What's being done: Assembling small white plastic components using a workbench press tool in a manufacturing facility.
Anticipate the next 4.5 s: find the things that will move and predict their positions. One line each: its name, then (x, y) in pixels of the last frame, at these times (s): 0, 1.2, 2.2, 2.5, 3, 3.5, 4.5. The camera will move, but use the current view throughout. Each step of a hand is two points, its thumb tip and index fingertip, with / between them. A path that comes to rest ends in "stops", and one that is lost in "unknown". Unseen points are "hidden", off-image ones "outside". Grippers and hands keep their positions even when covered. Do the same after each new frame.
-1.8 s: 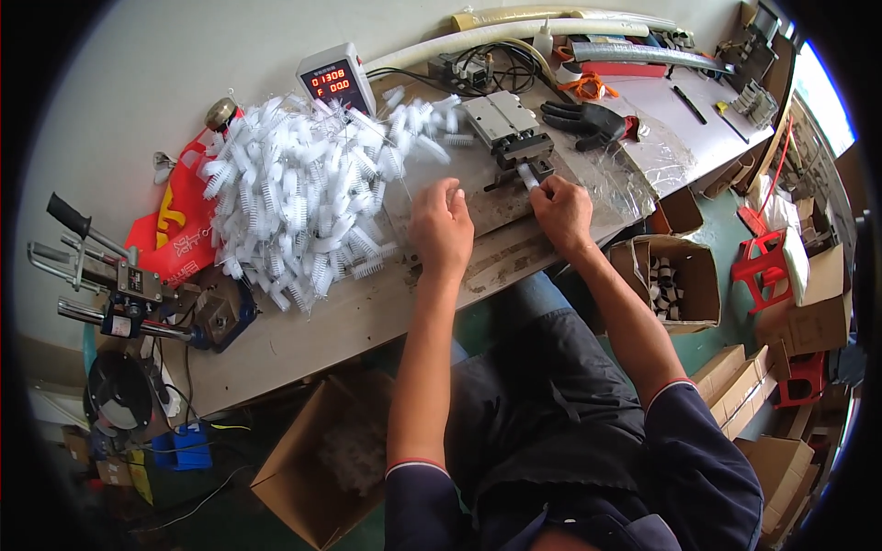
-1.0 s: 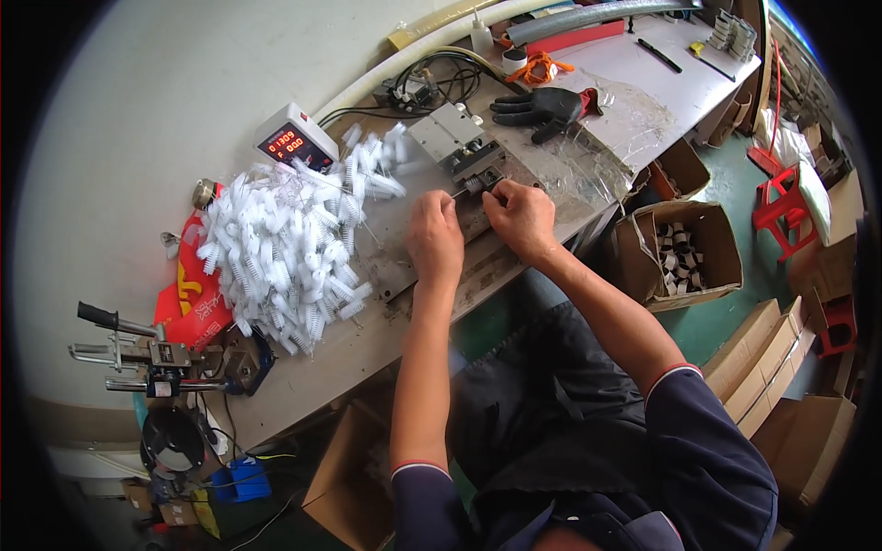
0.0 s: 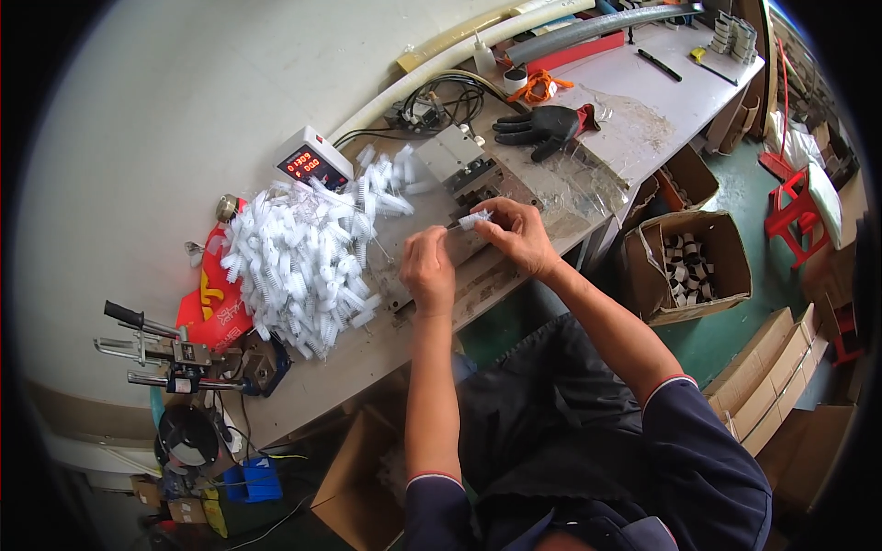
white bristle brush: (474, 219) hidden (438, 260) (399, 239) (409, 229) (412, 225) (466, 222)
white bristle brush: hidden hidden (453, 242) (485, 215) (487, 206) (488, 203) (474, 205)
left hand: (443, 234)/(442, 232) (360, 327)/(357, 316) (463, 265)/(453, 268) (410, 238)/(413, 235) (412, 233)/(411, 223) (417, 235)/(408, 224) (454, 234)/(454, 219)
right hand: (477, 223)/(473, 213) (478, 221)/(474, 218) (459, 258)/(460, 265) (499, 233)/(503, 234) (497, 219)/(505, 220) (499, 217)/(506, 216) (485, 210)/(496, 214)

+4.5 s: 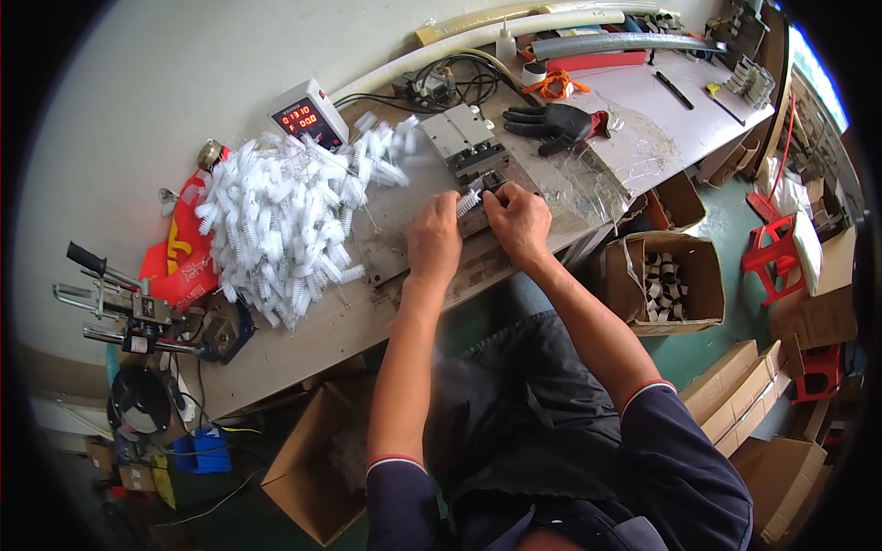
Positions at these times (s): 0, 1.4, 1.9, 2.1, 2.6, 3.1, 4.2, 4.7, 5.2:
white bristle brush: (466, 204) (461, 246) (471, 245) (479, 247) (447, 229) (447, 231) (449, 293) hidden hidden
white bristle brush: (477, 187) (470, 198) (478, 196) (482, 200) (445, 199) (446, 203) (438, 256) hidden hidden
left hand: (451, 214)/(454, 198) (440, 237)/(457, 221) (448, 237)/(462, 221) (451, 240)/(466, 222) (424, 231)/(435, 201) (429, 225)/(434, 203) (426, 283)/(420, 273) (341, 452)/(326, 449) (363, 287)/(362, 263)
right hand: (487, 195)/(497, 201) (483, 193)/(482, 188) (489, 190)/(487, 189) (495, 193)/(493, 191) (480, 197)/(477, 192) (484, 200)/(482, 195) (508, 179)/(507, 181) (482, 194)/(482, 198) (486, 198)/(484, 202)

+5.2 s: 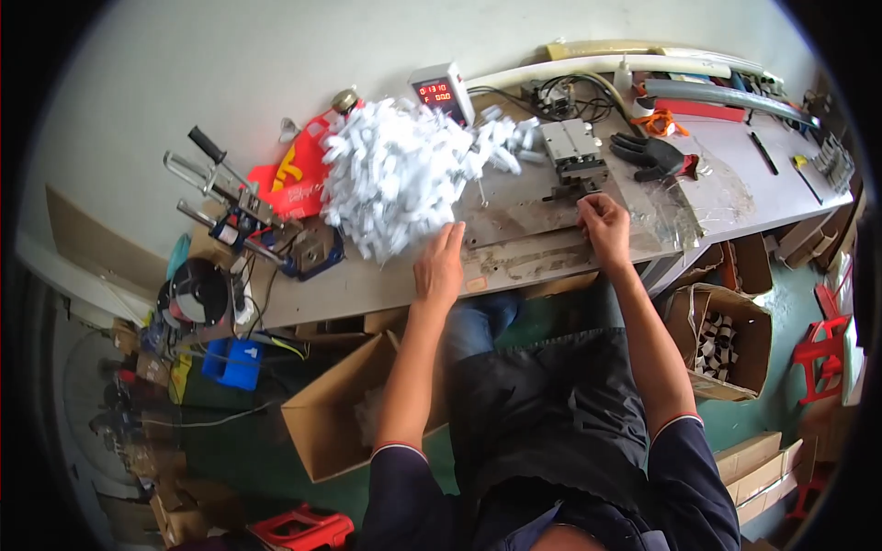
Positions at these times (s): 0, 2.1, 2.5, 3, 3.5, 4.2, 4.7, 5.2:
white bristle brush: hidden (585, 197) (587, 197) (583, 198) (577, 191) (571, 190) (577, 199) (566, 200)
left hand: (454, 249)/(460, 227) (527, 188)/(524, 179) (532, 188)/(529, 178) (524, 177)/(522, 175) (547, 189)/(539, 188) (548, 199)/(548, 192) (546, 201)/(547, 197) (553, 209)/(556, 197)
right hand: (579, 203)/(577, 206) (591, 215)/(595, 220) (594, 213)/(598, 218) (590, 213)/(595, 219) (587, 204)/(593, 217) (586, 202)/(591, 211) (583, 203)/(584, 200) (574, 205)/(571, 200)

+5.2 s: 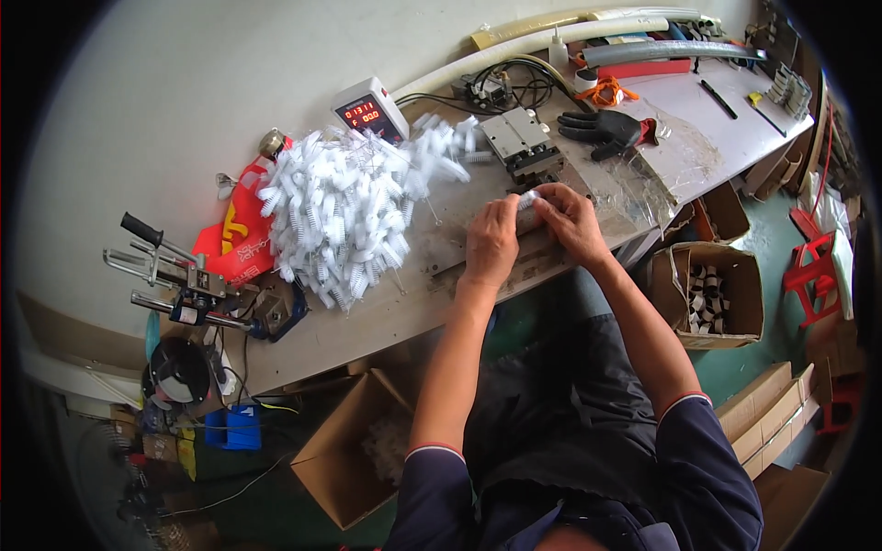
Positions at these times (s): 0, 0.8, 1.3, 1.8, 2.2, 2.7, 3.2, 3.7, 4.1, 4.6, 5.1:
white bristle brush: (526, 200) (450, 236) (523, 235) (468, 205) (483, 205) (481, 201) (498, 207) (522, 209) (501, 226) (514, 237) (525, 233)
white bristle brush: hidden (450, 201) (522, 201) (540, 196) (542, 191) (542, 191) (535, 187) (533, 189) (529, 189) (540, 195) (524, 212)
left hand: (514, 212)/(515, 199) (468, 233)/(456, 225) (542, 237)/(527, 224) (486, 194)/(465, 179) (486, 200)/(474, 184) (482, 196)/(473, 185) (496, 201)/(489, 196) (507, 209)/(511, 196) (498, 210)/(502, 199) (507, 217)/(515, 206) (515, 228)/(515, 215)
right hand: (537, 203)/(532, 198) (532, 206)/(533, 210) (533, 218)/(533, 223) (549, 214)/(554, 219) (551, 207)/(558, 209) (549, 204)/(554, 205) (543, 197)/(553, 204) (541, 198)/(550, 203) (552, 192)/(553, 193) (550, 188)/(544, 191) (532, 207)/(526, 201)

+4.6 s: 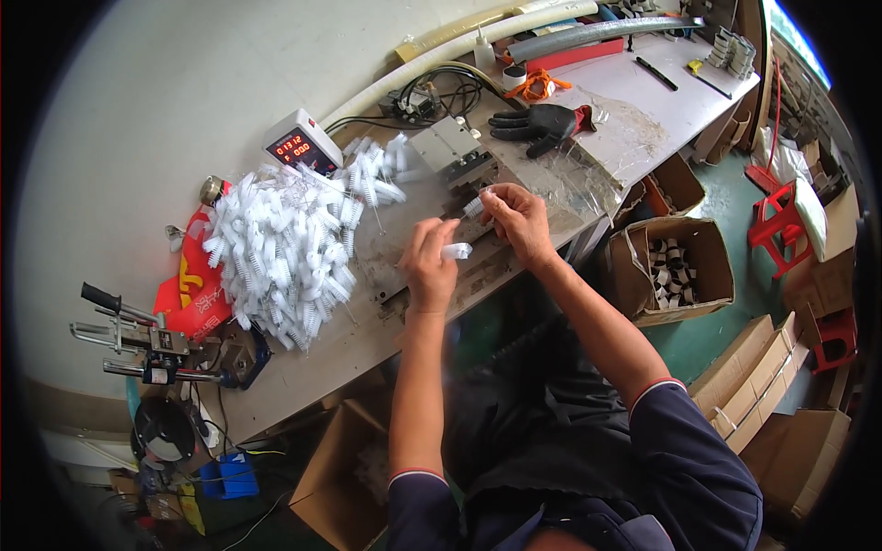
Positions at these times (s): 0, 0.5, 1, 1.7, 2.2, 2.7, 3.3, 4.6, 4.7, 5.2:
white bristle brush: (456, 251) (468, 245) (257, 391) (235, 360) (234, 359) (234, 363) (227, 364) (237, 383) (243, 394) (345, 467)
white bristle brush: (477, 204) (463, 224) (256, 375) (238, 347) (238, 346) (239, 350) (237, 350) (238, 363) (242, 373) (349, 455)
black-handled press lever: (101, 298) (101, 298) (101, 298) (105, 301) (108, 303) (161, 263) (216, 272) (187, 264) (177, 257) (99, 299)
left hand: (447, 232)/(452, 219) (457, 241)/(454, 228) (263, 382)/(268, 378) (243, 354)/(242, 347) (244, 355)/(252, 355) (244, 356)/(241, 351) (240, 357)/(241, 352) (244, 374)/(240, 365) (247, 384)/(245, 374) (357, 463)/(347, 463)
right hand: (486, 194)/(481, 199) (470, 217)/(464, 212) (388, 260)/(390, 261) (149, 289)/(144, 272) (102, 308)/(86, 294) (159, 272)/(170, 256) (209, 283)/(225, 268) (200, 253)/(201, 247) (199, 237)/(187, 232) (341, 271)/(345, 268)

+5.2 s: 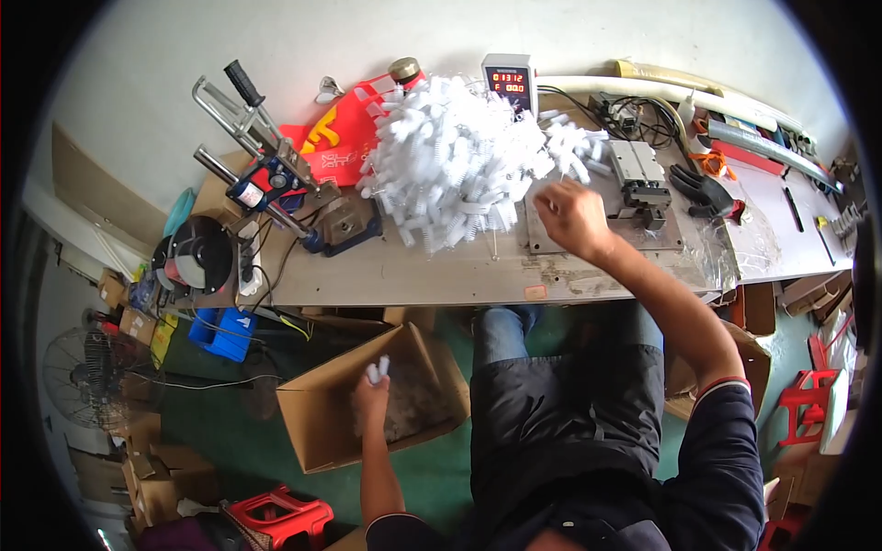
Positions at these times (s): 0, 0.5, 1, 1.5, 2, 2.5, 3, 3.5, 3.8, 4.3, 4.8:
white bristle brush: hidden hidden hidden (538, 172) (582, 241) (603, 235) (624, 229) (628, 238) (655, 232) stops
left hand: (386, 377)/(375, 372) (436, 353)/(426, 339) (451, 319)/(447, 306) (493, 260)/(489, 247) (561, 229)/(562, 216) (585, 243)/(591, 231) (620, 237)/(616, 230) (634, 233)/(632, 235) (607, 206)/(604, 202) (613, 215)/(612, 210) (612, 212)/(610, 209)
right hand: (539, 204)/(543, 204) (530, 229)/(516, 219) (524, 223)/(521, 220) (536, 185)/(539, 179) (599, 247)/(609, 248) (606, 258)/(608, 252) (639, 236)/(638, 234) (634, 262)/(634, 266) (659, 251)/(659, 256) (659, 244)/(659, 250) (662, 242)/(662, 246)

